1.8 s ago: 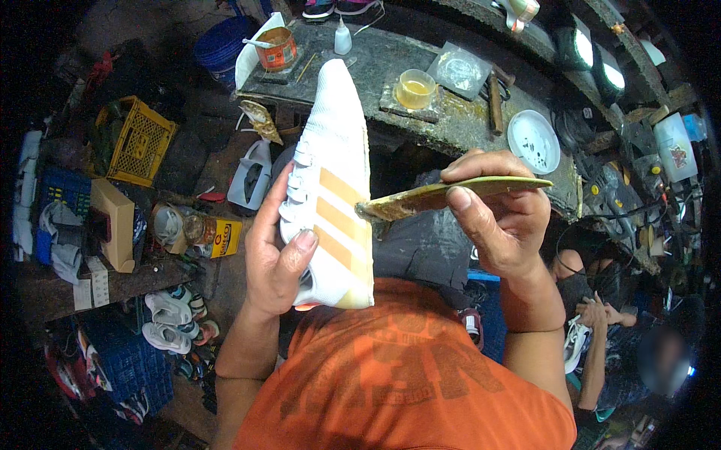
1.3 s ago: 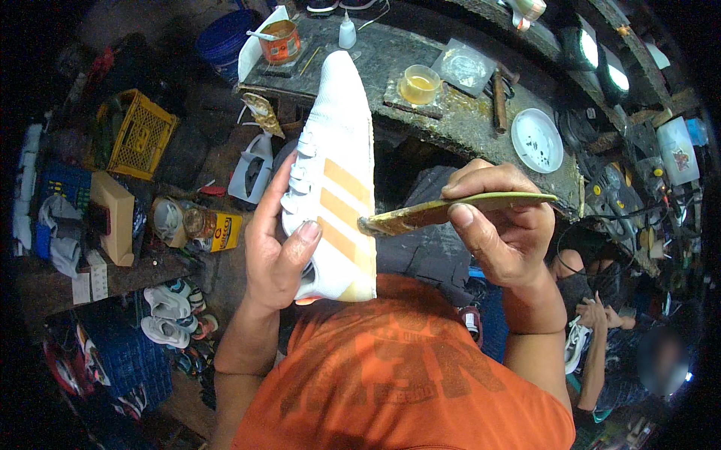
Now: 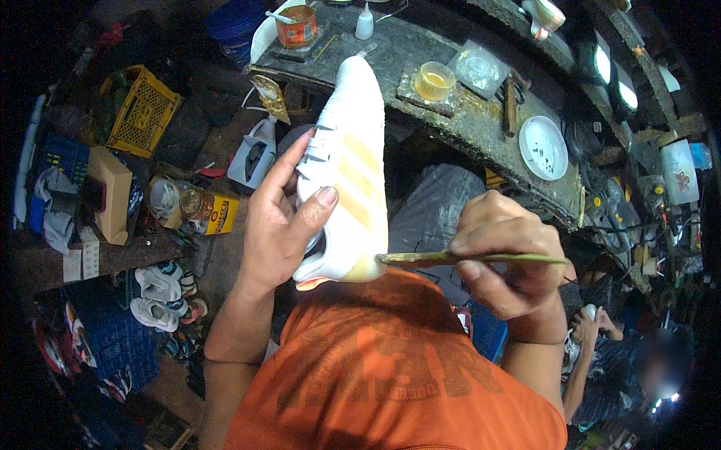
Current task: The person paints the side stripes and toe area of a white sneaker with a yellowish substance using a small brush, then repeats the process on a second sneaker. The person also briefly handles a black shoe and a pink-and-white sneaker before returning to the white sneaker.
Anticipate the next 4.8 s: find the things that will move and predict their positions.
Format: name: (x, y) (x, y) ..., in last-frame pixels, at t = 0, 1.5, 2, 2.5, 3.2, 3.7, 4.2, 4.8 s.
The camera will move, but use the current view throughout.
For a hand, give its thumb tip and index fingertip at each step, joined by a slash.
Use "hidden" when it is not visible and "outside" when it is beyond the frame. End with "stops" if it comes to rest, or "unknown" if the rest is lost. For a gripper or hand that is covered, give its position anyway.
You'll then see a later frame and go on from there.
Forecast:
glue brush with yellow-green handle: (467, 260) (472, 246) (463, 247) (468, 219) (467, 245) (459, 267) (449, 280) (459, 269)
left hand: (333, 193)/(312, 139) (337, 183)/(319, 138) (331, 179)/(317, 138) (336, 180)/(318, 137) (332, 167)/(318, 137) (333, 158)/(320, 138) stops
right hand: (461, 260)/(459, 240) (474, 249)/(470, 228) (469, 255)/(481, 236) (466, 225)/(464, 201) (456, 252)/(460, 235) (452, 276)/(459, 264) (458, 305)/(443, 273) (450, 270)/(457, 265)

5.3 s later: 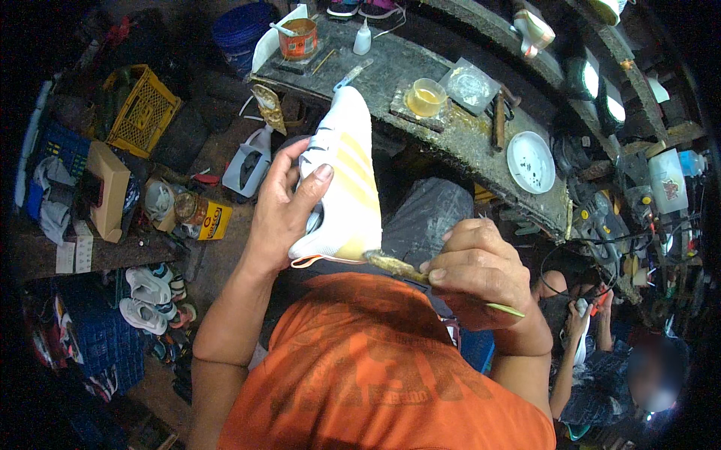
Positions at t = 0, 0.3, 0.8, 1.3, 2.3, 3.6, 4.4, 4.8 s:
white sneaker with orange stripes: (345, 180) (347, 182) (345, 162) (338, 161) (212, 182) (333, 200) (343, 219) (343, 215)
glue brush with yellow-green handle: (439, 281) (456, 207) (437, 229) (418, 225) (459, 74) (455, 175) (485, 200) (483, 207)
left hand: (327, 170)/(313, 146) (326, 179)/(319, 144) (287, 166)/(324, 153) (309, 271)/(315, 179) (188, 209)/(194, 162) (317, 212)/(320, 169) (332, 238)/(329, 186) (332, 221)/(330, 184)
right hand: (431, 286)/(436, 279) (461, 212)/(459, 194) (431, 231)/(423, 201) (393, 235)/(377, 185) (459, 72)/(461, 70) (481, 163)/(466, 142) (494, 202)/(496, 178) (485, 208)/(490, 188)

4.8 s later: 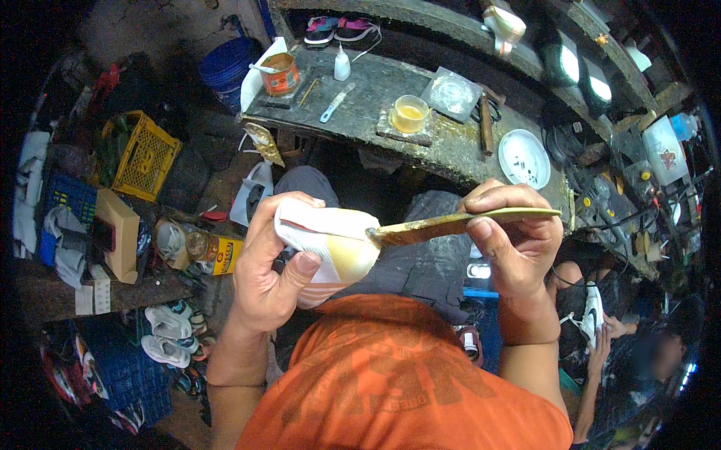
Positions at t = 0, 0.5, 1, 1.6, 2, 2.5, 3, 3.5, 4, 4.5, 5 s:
white sneaker with orange stripes: (332, 247) (329, 250) (325, 257) (322, 256) (323, 254) (322, 252) (323, 252) (319, 245) (265, 193) (255, 191) (269, 232)
glue brush with yellow-green handle: (462, 223) (458, 228) (453, 228) (439, 250) (429, 265) (421, 277) (428, 263) (401, 285) (444, 98) (438, 93) (457, 96)
left hand: (321, 256)/(319, 220) (322, 243)/(318, 215) (324, 232)/(318, 211) (323, 221)/(319, 209) (322, 213)/(318, 200) (324, 204)/(319, 197) (328, 202)/(320, 195) (319, 191)/(317, 189) (245, 200)/(244, 185) (243, 213)/(226, 181) (246, 180)/(249, 193)
right hand: (464, 224)/(468, 204) (454, 233)/(462, 214) (447, 236)/(458, 216) (431, 257)/(439, 243) (429, 277)/(428, 258) (425, 290)/(421, 267) (426, 276)/(424, 256) (415, 298)/(404, 274) (445, 100)/(446, 90) (437, 89)/(439, 91) (457, 96)/(452, 96)

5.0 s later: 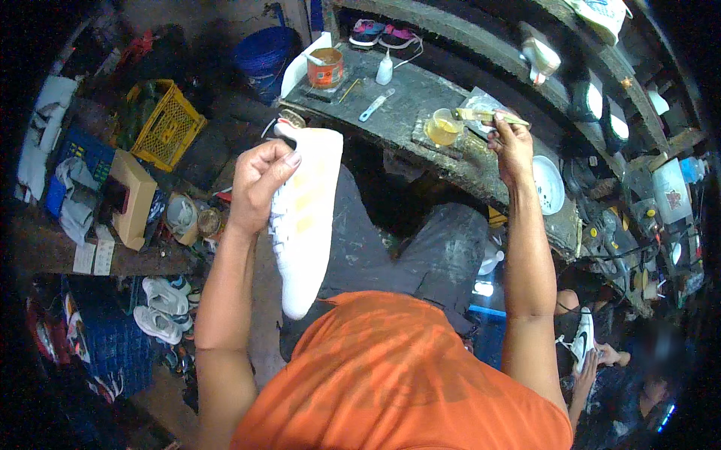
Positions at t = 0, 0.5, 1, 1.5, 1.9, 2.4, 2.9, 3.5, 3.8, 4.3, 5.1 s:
white sneaker with orange stripes: (308, 214) (335, 218) (353, 225) (353, 234) (357, 235) (355, 236) (351, 234) (353, 233) (351, 229) stops
glue brush with yellow-green handle: (490, 117) (458, 183) (463, 209) (497, 205) (490, 210) (482, 222) (475, 230) (471, 242) (469, 250) (465, 264) (437, 270)
left hand: (293, 160)/(293, 173) (322, 169)/(309, 179) (343, 182)/(319, 187) (347, 207)/(314, 197) (354, 200)/(322, 195) (351, 195)/(323, 194) (347, 189)/(324, 191) (344, 184)/(324, 186) (342, 179)/(323, 186) (336, 172)/(323, 180) (328, 154)/(332, 162)
right hand: (490, 117)/(485, 116) (493, 181)/(479, 166) (474, 216)/(485, 198) (491, 211)/(505, 188) (479, 214)/(491, 195) (469, 225)/(482, 205) (462, 236)/(476, 216) (455, 251)/(469, 229) (451, 259)/(465, 238) (447, 277)/(460, 256) (453, 294)/(467, 272)

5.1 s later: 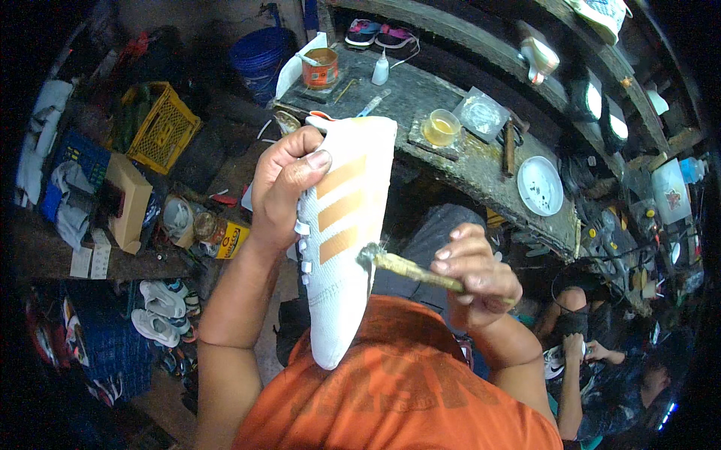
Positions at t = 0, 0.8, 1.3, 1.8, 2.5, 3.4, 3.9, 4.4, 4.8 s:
white sneaker with orange stripes: (344, 231) (352, 230) (353, 228) (349, 227) (345, 221) (290, 193) (321, 191) (331, 208) (333, 214)
glue brush with yellow-green handle: (434, 278) (466, 243) (468, 248) (465, 262) (466, 283) (458, 111) (476, 127) (470, 217) (484, 244)
left hand: (321, 159)/(326, 167) (328, 170)/(316, 183) (334, 164)/(323, 178) (329, 154)/(326, 170) (323, 140)/(327, 155) (246, 162)/(266, 142) (292, 168)/(290, 136) (316, 196)/(303, 137) (320, 205)/(305, 144)
right hand: (450, 302)/(465, 280) (480, 238)/(475, 220) (474, 249)/(474, 229) (473, 267)/(475, 245) (464, 292)/(471, 275) (463, 110)/(466, 108) (479, 120)/(475, 119) (499, 208)/(487, 185) (503, 238)/(491, 218)

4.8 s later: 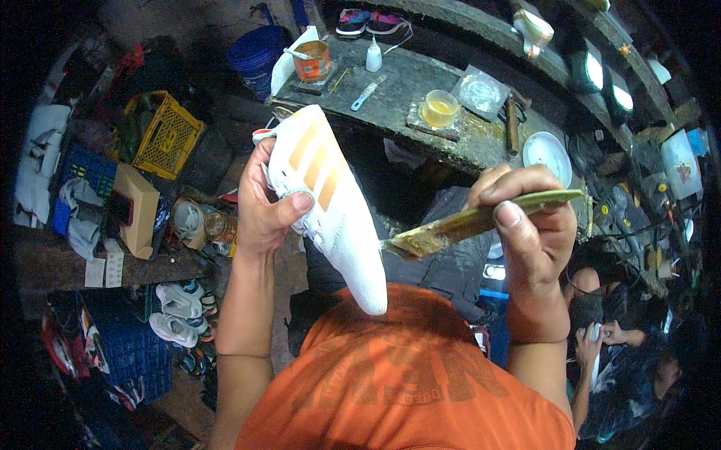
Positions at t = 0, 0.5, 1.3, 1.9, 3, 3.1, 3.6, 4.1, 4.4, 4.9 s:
glue brush with yellow-green handle: (478, 222) (475, 207) (477, 220) (478, 232) (474, 247) (474, 251) (492, 245) (472, 232) (474, 238) (479, 243)
left hand: (310, 194)/(295, 136) (322, 202)/(308, 143) (315, 190)/(304, 137) (308, 180)/(297, 131) (298, 157)/(291, 131) (297, 156)/(290, 130) (305, 173)/(298, 133) (312, 177)/(306, 133) stops
right hand: (497, 215)/(483, 193) (490, 200)/(476, 179) (489, 213)/(474, 196) (490, 228)/(479, 206) (479, 255)/(483, 241) (476, 261)/(482, 247) (519, 246)/(514, 227) (497, 230)/(474, 210) (499, 236)/(470, 220) (511, 235)/(473, 222)

